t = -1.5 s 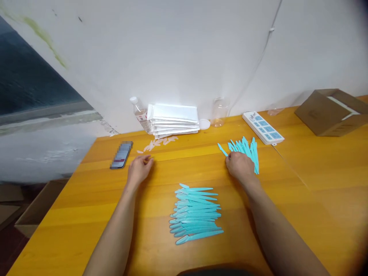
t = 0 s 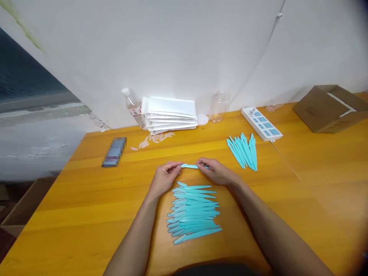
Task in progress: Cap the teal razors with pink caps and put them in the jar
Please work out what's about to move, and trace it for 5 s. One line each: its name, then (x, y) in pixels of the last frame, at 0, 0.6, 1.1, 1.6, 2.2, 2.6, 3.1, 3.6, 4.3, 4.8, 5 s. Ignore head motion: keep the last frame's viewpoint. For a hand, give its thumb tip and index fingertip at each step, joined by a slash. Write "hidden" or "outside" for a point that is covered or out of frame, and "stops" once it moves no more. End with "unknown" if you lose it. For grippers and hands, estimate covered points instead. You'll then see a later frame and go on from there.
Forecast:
teal razor: (235, 154) (235, 151) (225, 150) (200, 163) (199, 170) (198, 196) hidden hidden hidden hidden hidden
teal razor: hidden hidden hidden (239, 153) (239, 153) (239, 153) (226, 151) (204, 159) (202, 163) (198, 164) (198, 163)
pink cap: (134, 149) (134, 149) (136, 149) (152, 153) (187, 170) hidden hidden hidden hidden hidden hidden
pink cap: hidden hidden hidden hidden hidden hidden hidden (147, 142) (146, 150) (187, 174) (187, 174)
left hand: (181, 167)/(182, 164) (167, 190)/(170, 185) (136, 150)/(137, 148) (155, 156)/(154, 153) (184, 168)/(183, 168) (176, 194)/(177, 190) (151, 155)/(150, 154) (146, 146)/(146, 145) (146, 153)/(146, 155) (172, 161)/(172, 155) (178, 171)/(183, 167)
right hand: (198, 166)/(197, 170) (232, 150)/(237, 150) (226, 150)/(225, 154) (203, 163)/(203, 167) (199, 167)/(197, 171) (229, 152)/(232, 152) (226, 151)/(225, 155) (204, 161)/(201, 163) (201, 164)/(196, 161) stops

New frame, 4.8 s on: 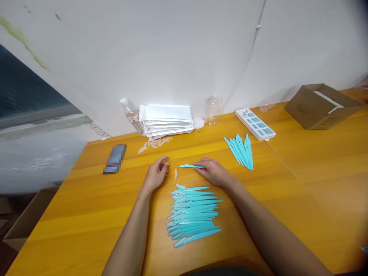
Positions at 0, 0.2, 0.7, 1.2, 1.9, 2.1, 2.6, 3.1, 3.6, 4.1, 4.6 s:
teal razor: (193, 166) (193, 165) (196, 163) (191, 165) (187, 175) (189, 195) hidden hidden hidden hidden hidden
teal razor: (232, 151) (232, 151) (232, 151) (232, 151) (232, 151) (232, 151) (225, 150) (207, 157) (192, 168) stops
pink cap: (176, 174) (176, 174) (182, 171) (170, 165) (172, 176) hidden hidden hidden hidden hidden hidden
pink cap: hidden hidden hidden hidden hidden hidden hidden (140, 151) (143, 149) (171, 169) (173, 171)
left hand: (170, 165)/(171, 159) (176, 175)/(181, 170) (181, 172)/(184, 173) (173, 170)/(175, 166) (179, 177)/(179, 184) (178, 192)/(182, 194) (162, 176)/(164, 171) (153, 162)/(153, 160) (146, 150)/(146, 151) (167, 170)/(168, 169) (171, 173)/(172, 170)
right hand: (196, 168)/(191, 165) (196, 167)/(191, 164) (199, 165)/(194, 162) (196, 167)/(191, 165) (194, 172)/(192, 173) (212, 156)/(215, 160) (228, 153)/(228, 154) (211, 159)/(210, 161) (197, 165)/(195, 168) stops

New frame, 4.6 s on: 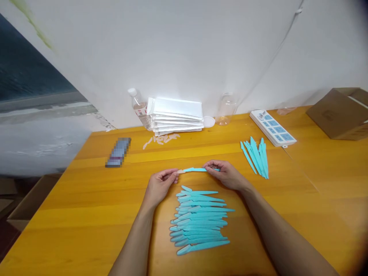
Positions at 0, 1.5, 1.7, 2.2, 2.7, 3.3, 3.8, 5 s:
teal razor: (201, 169) (203, 201) hidden hidden hidden hidden hidden hidden
teal razor: (248, 157) (248, 157) (248, 155) (209, 168) (207, 169) (206, 174) (204, 174) (203, 179)
pink cap: (145, 146) (145, 146) (145, 146) (145, 146) (149, 146) (189, 174) (191, 178) (190, 180)
left hand: (178, 173)/(179, 170) (183, 196)/(184, 200) (175, 191)/(176, 185) (148, 155)/(148, 154) (153, 150)/(152, 147) (184, 173)/(182, 173) (185, 175)/(184, 174) (187, 178)/(186, 183)
right hand: (206, 168)/(204, 170) (234, 156)/(237, 158) (244, 157)/(248, 158) (214, 166)/(213, 170) (210, 169)/(211, 173) (207, 171)/(206, 176) (205, 173)/(204, 176) (204, 177)/(203, 182)

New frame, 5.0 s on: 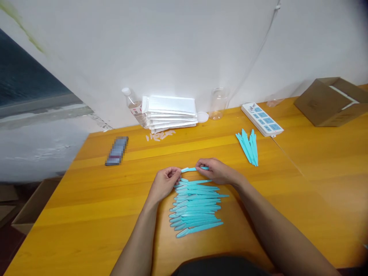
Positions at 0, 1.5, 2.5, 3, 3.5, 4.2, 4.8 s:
teal razor: (243, 147) (233, 146) (194, 168) (195, 180) hidden hidden hidden
teal razor: hidden hidden (243, 148) (243, 148) (231, 147) (199, 162) (196, 169)
pink cap: (147, 138) (147, 138) (178, 169) (179, 179) hidden hidden hidden
pink cap: hidden hidden (146, 138) (146, 138) (146, 138) (152, 144) (181, 170)
left hand: (182, 169)/(182, 174) (151, 146)/(150, 145) (177, 170)/(177, 170) (178, 178)/(178, 180) (162, 179)/(162, 180) (154, 148)/(154, 147) (178, 167)/(176, 169)
right hand: (198, 168)/(197, 172) (234, 148)/(234, 149) (196, 167)/(195, 170) (209, 155)/(212, 159) (233, 149)/(233, 150) (204, 161)/(204, 166) (200, 166)/(198, 170)

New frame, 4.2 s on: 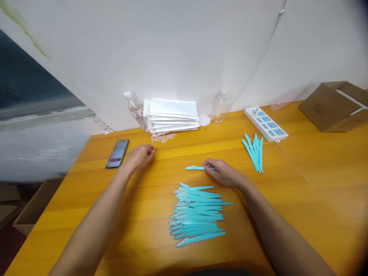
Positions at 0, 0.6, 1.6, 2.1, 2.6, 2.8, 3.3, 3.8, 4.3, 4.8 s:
teal razor: (201, 168) (198, 175) (199, 175) (198, 203) hidden hidden hidden hidden hidden hidden
teal razor: hidden hidden hidden hidden hidden (251, 149) (202, 157) (196, 167) (195, 169) (195, 174)
pink cap: (153, 148) (182, 176) (187, 176) hidden hidden hidden hidden hidden hidden hidden
pink cap: hidden hidden hidden hidden hidden (153, 139) (152, 139) (155, 157) (173, 169) (185, 175)
left hand: (155, 152)/(155, 151) (179, 173)/(177, 174) (185, 175)/(183, 175) (179, 198)/(178, 198) (156, 164)/(155, 166) (154, 152)/(153, 153) (152, 142)/(153, 143) (157, 157)/(156, 158) (173, 168)/(174, 169) (184, 175)/(183, 174)
right hand: (205, 167)/(205, 171) (201, 172)/(200, 175) (201, 172)/(200, 176) (240, 150)/(243, 153) unknown

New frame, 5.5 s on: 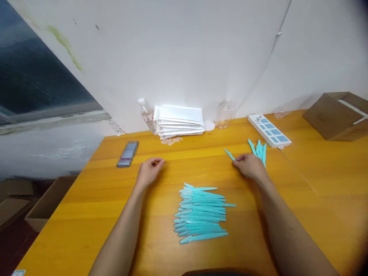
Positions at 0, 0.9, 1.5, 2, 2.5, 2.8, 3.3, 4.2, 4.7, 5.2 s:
teal razor: (233, 159) (203, 171) (203, 171) (201, 172) (203, 195) hidden hidden hidden hidden hidden
teal razor: hidden (255, 152) (255, 152) (255, 152) (255, 152) (255, 152) (249, 151) (216, 157) (197, 169) (200, 173)
pink cap: hidden (180, 167) (185, 174) (189, 173) hidden hidden hidden hidden hidden hidden
pink cap: hidden hidden hidden hidden hidden hidden (168, 144) (178, 160) (182, 170) (189, 173)
left hand: (164, 162)/(163, 162) (180, 168)/(179, 168) (184, 174)/(184, 172) (186, 172)/(184, 171) (189, 193)/(189, 191) (177, 184)/(176, 180) (170, 146)/(169, 144) (175, 160)/(175, 162) (180, 170)/(180, 171) (186, 172)/(187, 172)
right hand: (235, 162)/(236, 163) (206, 171)/(207, 172) (207, 171)/(207, 173) (206, 173)/(206, 174) (225, 157)/(227, 161) (253, 156)/(259, 157) (252, 156)/(255, 157) (219, 159)/(217, 161) (202, 169)/(201, 173) (202, 172)/(201, 175)

